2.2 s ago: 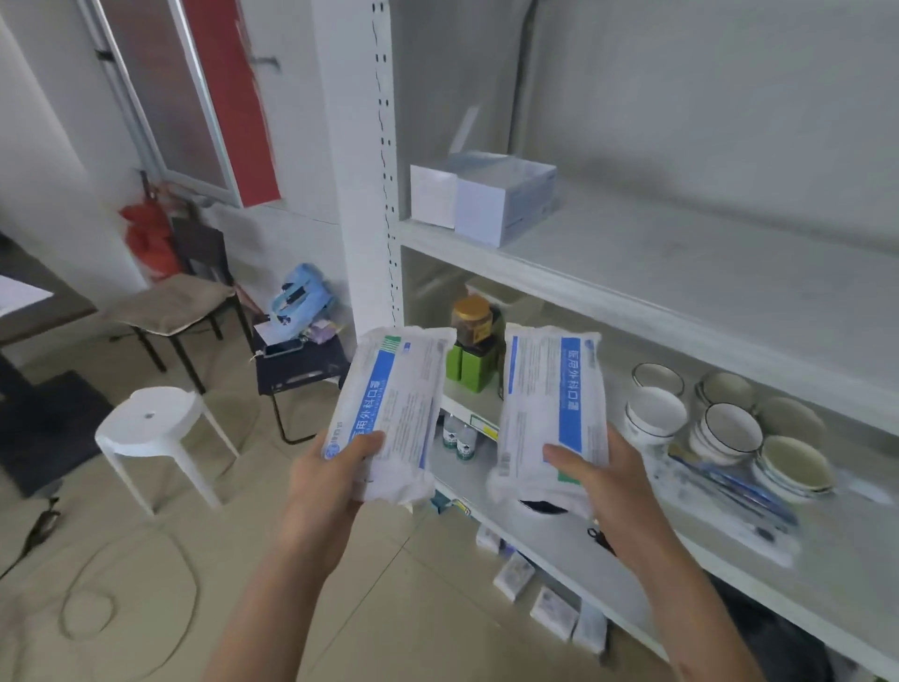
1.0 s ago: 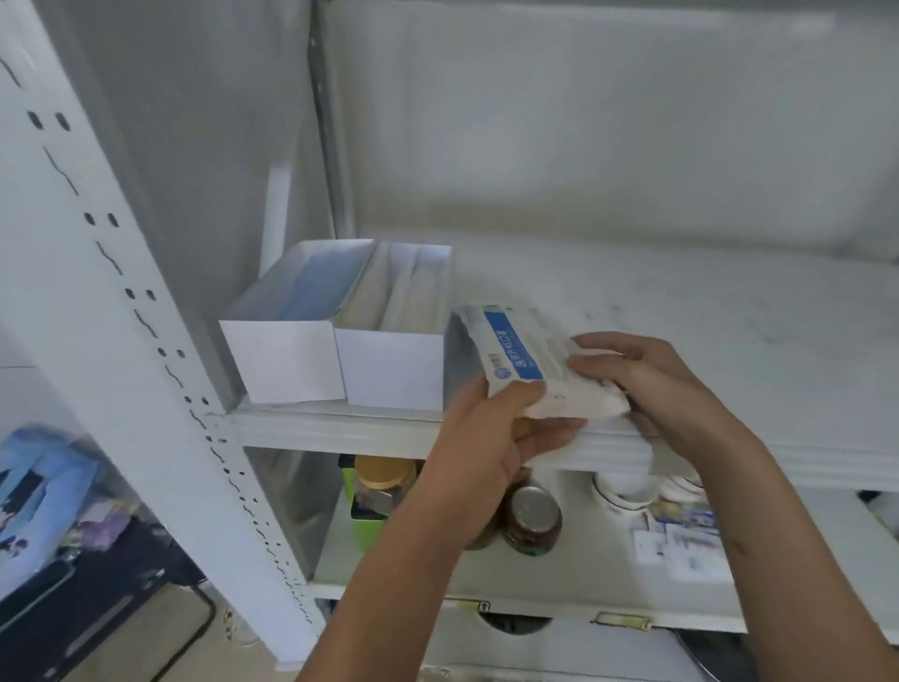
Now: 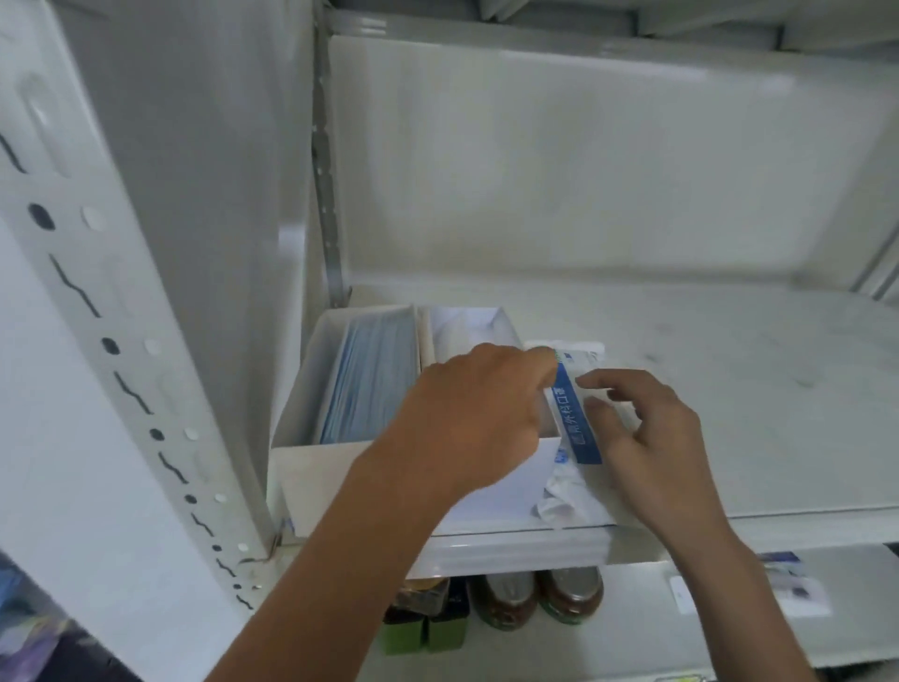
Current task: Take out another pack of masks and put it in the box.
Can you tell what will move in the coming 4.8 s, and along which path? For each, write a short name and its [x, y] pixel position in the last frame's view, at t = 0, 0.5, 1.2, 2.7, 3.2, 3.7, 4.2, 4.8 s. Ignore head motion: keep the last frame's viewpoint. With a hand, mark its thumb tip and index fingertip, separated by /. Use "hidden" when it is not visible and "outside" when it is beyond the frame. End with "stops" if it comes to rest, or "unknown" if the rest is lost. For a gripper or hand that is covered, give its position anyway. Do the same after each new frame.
white mask pack with blue stripe: [576, 426] [602, 408] stops
left hand: [524, 388]/[541, 385] [533, 413]/[505, 413] [514, 351]/[528, 319] [476, 394]/[500, 399] [479, 389]/[492, 366] [481, 395]/[509, 384] [425, 404]/[449, 405] [394, 401]/[426, 394]
right hand: [602, 403]/[578, 381] [654, 420]/[627, 400] [540, 387]/[526, 372] [508, 383]/[500, 376] [511, 398]/[485, 371] [518, 387]/[500, 383] [500, 402]/[477, 397] [463, 399]/[458, 363]

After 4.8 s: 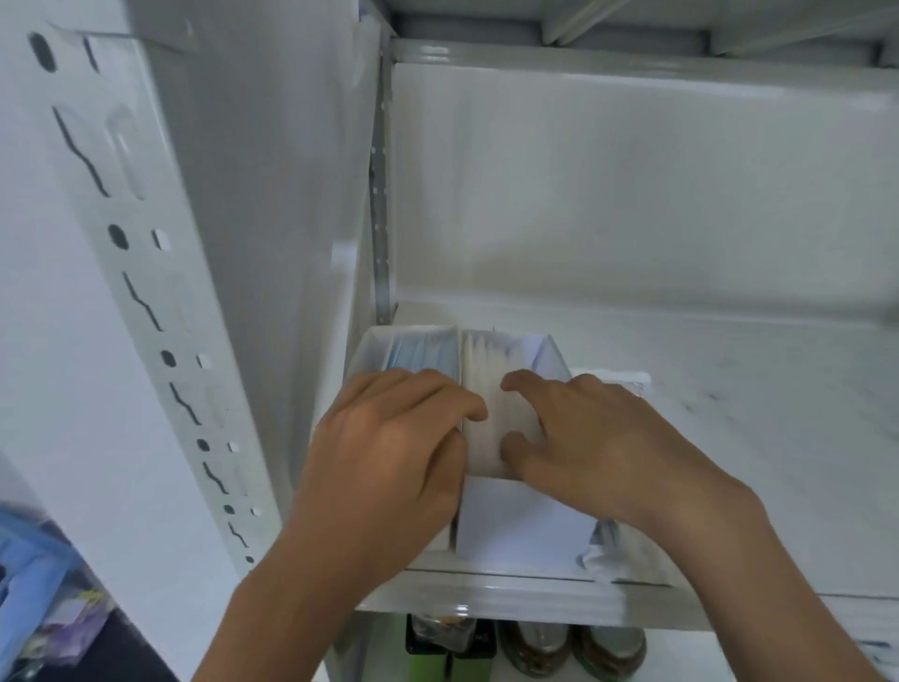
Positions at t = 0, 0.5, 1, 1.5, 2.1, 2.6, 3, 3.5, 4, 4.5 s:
left hand: [434, 429]/[467, 423] [425, 424]/[443, 421] [510, 431]/[528, 434] [511, 414]/[495, 443] [444, 413]/[448, 421] [446, 416]/[424, 393] [415, 410]/[442, 366] [409, 394]/[427, 374] [416, 411]/[404, 431] [468, 394]/[478, 390]
right hand: [505, 430]/[501, 390] [510, 412]/[516, 410] [534, 427]/[518, 374] [559, 430]/[530, 443] [521, 441]/[487, 426] [543, 439]/[496, 432] [542, 440]/[500, 441] [470, 428]/[447, 409] [465, 436]/[431, 419] [514, 431]/[516, 456]

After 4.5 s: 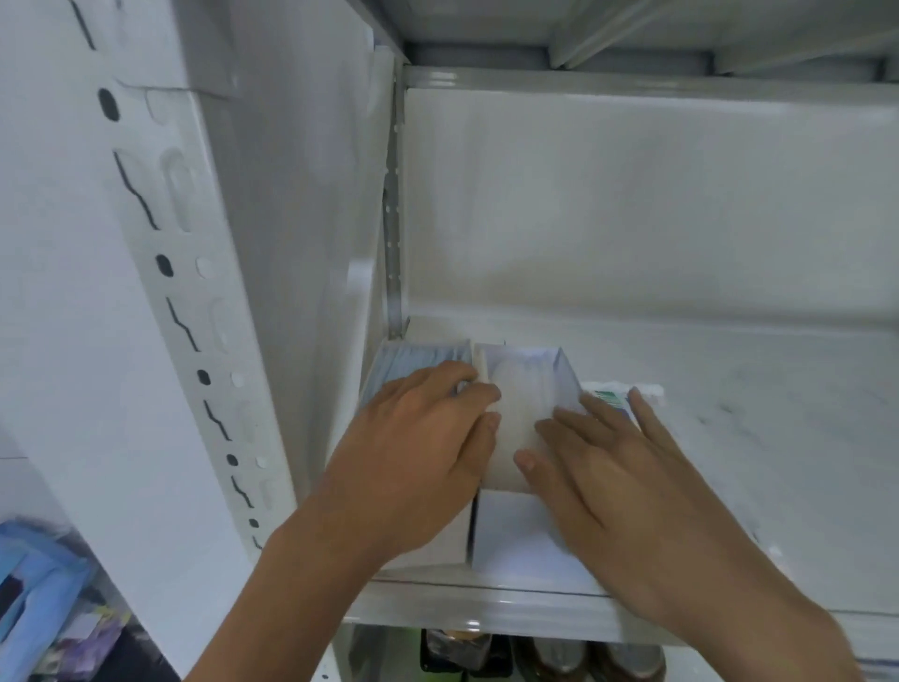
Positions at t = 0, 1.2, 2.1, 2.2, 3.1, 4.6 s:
left hand: [485, 409]/[494, 404] [487, 421]/[511, 413] [552, 461]/[601, 399] [563, 457]/[613, 394] [485, 511]/[488, 470] [557, 505]/[536, 443]
right hand: [531, 445]/[532, 469] [514, 412]/[501, 391] [608, 441]/[578, 421] [601, 437]/[577, 421] [640, 534]/[657, 462] [721, 522]/[717, 451]

